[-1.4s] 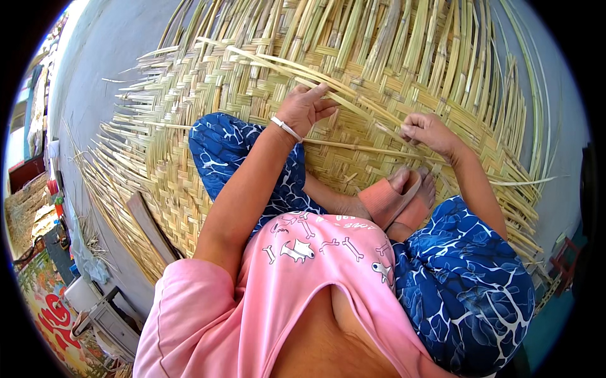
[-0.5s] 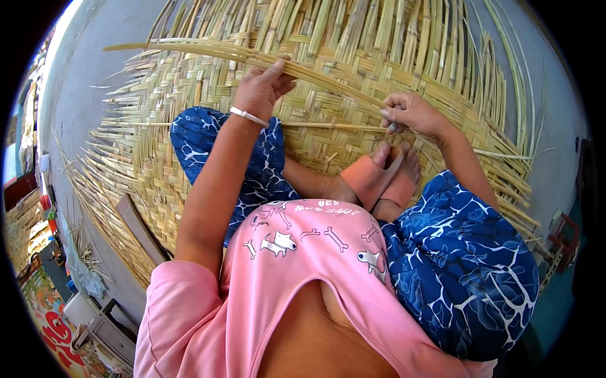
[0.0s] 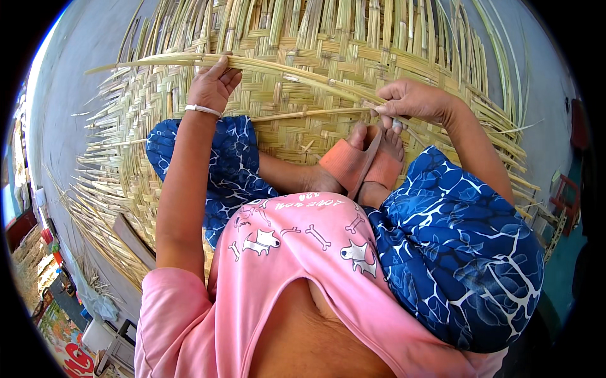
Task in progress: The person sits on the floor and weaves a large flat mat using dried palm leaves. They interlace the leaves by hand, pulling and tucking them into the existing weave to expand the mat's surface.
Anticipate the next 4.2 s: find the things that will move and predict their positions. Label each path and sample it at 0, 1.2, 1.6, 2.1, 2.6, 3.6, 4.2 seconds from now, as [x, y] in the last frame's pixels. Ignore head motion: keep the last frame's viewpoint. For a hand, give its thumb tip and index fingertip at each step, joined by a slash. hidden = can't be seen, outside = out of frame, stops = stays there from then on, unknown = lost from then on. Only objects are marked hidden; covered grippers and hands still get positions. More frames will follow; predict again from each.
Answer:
bunch of long dried palm leaf strips: [294, 74] [412, 17] [379, 5] [387, 4] [396, 7] outside outside
left hand: [223, 58]/[227, 57] [310, 7]/[295, 5] outside outside outside outside outside
right hand: [378, 110]/[377, 116] [401, 21]/[400, 23] [379, 13]/[381, 12] [379, 17]/[375, 16] [384, 19]/[378, 19] [362, 22]/[361, 23] [365, 24]/[371, 33]

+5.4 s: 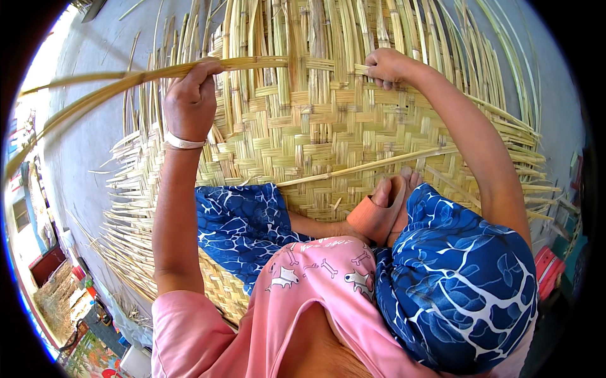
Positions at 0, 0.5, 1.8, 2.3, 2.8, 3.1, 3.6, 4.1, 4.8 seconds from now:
bunch of long dried palm leaf strips: [256, 62] [241, 80] [308, 69] [321, 70] [325, 77] [334, 77] [335, 75] [337, 78] [316, 77]
left hand: [207, 72]/[216, 64] [207, 90]/[206, 85] [270, 70]/[265, 64] [282, 72]/[271, 71] [293, 80]/[288, 66] [332, 99]/[319, 71] [334, 99]/[320, 70] [330, 98]/[322, 75] [278, 99]/[270, 84]
right hand: [369, 71]/[373, 75] [371, 68]/[376, 73] [365, 67]/[369, 70] [362, 68]/[372, 71] [372, 76]/[373, 81] [363, 74]/[374, 81] [364, 70]/[369, 74] [362, 74]/[370, 73] [348, 92]/[332, 75]

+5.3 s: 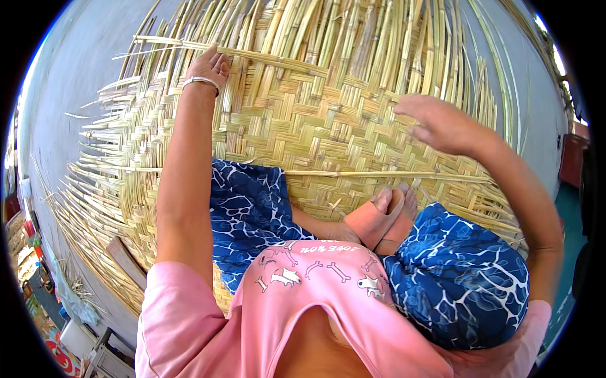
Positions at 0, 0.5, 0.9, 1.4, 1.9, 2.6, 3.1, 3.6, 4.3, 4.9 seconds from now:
bunch of long dried palm leaf strips: [275, 60] [271, 63] [307, 51] [332, 47] [312, 50] [259, 46] [256, 39] [257, 38] [245, 60] [221, 53]
left hand: [213, 46]/[216, 49] [213, 38]/[225, 42] [283, 30]/[276, 36] [308, 41]/[299, 39] [306, 38]/[306, 37] [243, 41]/[250, 36] [236, 29]/[231, 26] [243, 25]/[244, 20] [230, 52]/[229, 48] [199, 58]/[200, 53]
right hand: [413, 126]/[399, 108] [317, 75]/[317, 67] [316, 67]/[323, 66] [324, 64]/[332, 73] [315, 71]/[314, 65] [311, 72]/[322, 74] [315, 69]/[319, 67] [313, 73]/[320, 67] [319, 79]/[316, 73] [236, 61]/[247, 60]

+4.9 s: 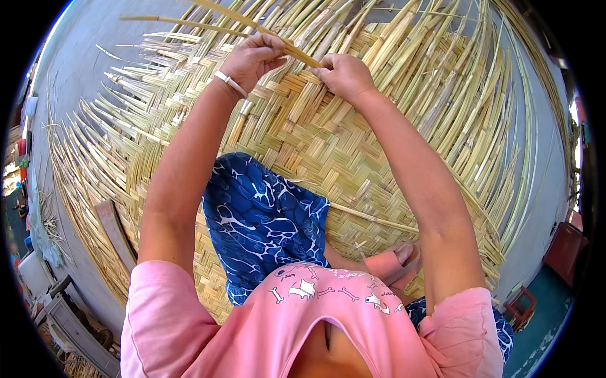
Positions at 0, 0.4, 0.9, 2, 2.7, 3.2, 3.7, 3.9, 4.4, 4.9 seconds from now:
bunch of long dried palm leaf strips: [301, 55] [343, 43] [351, 48] [359, 51] [314, 48] [295, 38] [296, 38] [296, 42] [282, 53] [254, 43]
left hand: [276, 50]/[280, 45] [313, 33]/[320, 28] [328, 31]/[322, 30] [329, 37]/[320, 32] [306, 20]/[313, 24] [277, 28]/[278, 27] [289, 25]/[291, 21] [290, 28]/[290, 25] [269, 40]/[271, 40] [227, 33]/[237, 30]
right hand: [313, 71]/[323, 73] [334, 64]/[337, 72] [340, 70]/[343, 83] [343, 66]/[345, 81] [325, 69]/[329, 60] [329, 64]/[328, 64] [331, 59]/[332, 60] [334, 62]/[332, 63] [327, 73]/[330, 67] [276, 56]/[286, 53]

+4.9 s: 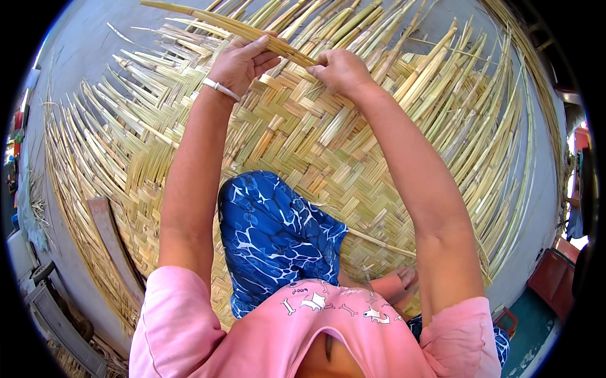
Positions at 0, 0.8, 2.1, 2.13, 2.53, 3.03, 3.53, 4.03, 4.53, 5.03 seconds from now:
bunch of long dried palm leaf strips: [289, 52] [336, 49] [279, 35] [278, 39] [268, 45] [247, 33] [250, 32] [263, 21] [274, 19] [284, 22]
left hand: [263, 36]/[273, 34] [328, 40]/[309, 37] [278, 24]/[282, 20] [272, 28]/[274, 23] [251, 36]/[256, 27] [229, 30]/[232, 24] [240, 28]/[244, 25] [256, 22]/[265, 16] [271, 22]/[269, 19] [277, 32]/[267, 30]
right hand: [310, 70]/[319, 68] [327, 64]/[330, 70] [316, 69]/[323, 72] [317, 69]/[324, 71] [322, 63]/[319, 62] [264, 42]/[265, 42] [262, 44]/[267, 45] [266, 35]/[271, 37] [274, 30]/[275, 36] [277, 36]/[277, 39]

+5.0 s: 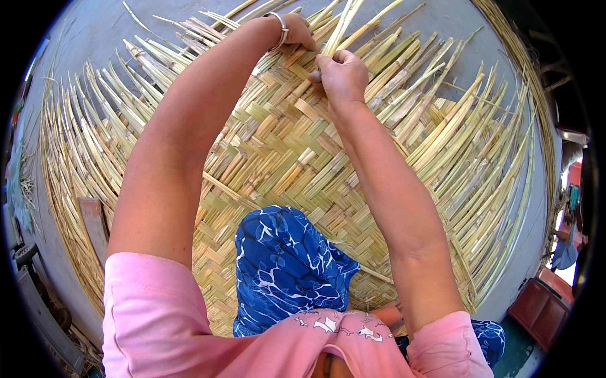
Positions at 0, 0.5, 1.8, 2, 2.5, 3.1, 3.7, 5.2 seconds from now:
bunch of long dried palm leaf strips: [332, 44] [339, 51] [309, 54] [311, 53] [305, 56] [277, 49] [281, 54] [467, 238]
left hand: [315, 50]/[305, 45] [321, 55]/[307, 47] [306, 33]/[311, 29] [302, 34]/[304, 30] [296, 31]/[295, 30] [274, 47]/[265, 35] [298, 104]/[294, 85] [451, 234]/[450, 225]
right hand: [321, 57]/[318, 60] [327, 59]/[324, 62] [309, 64]/[308, 64] [309, 63]/[308, 63] [308, 63]/[312, 59] [304, 95]/[302, 90] [385, 208]/[377, 195] [477, 262]/[473, 253]

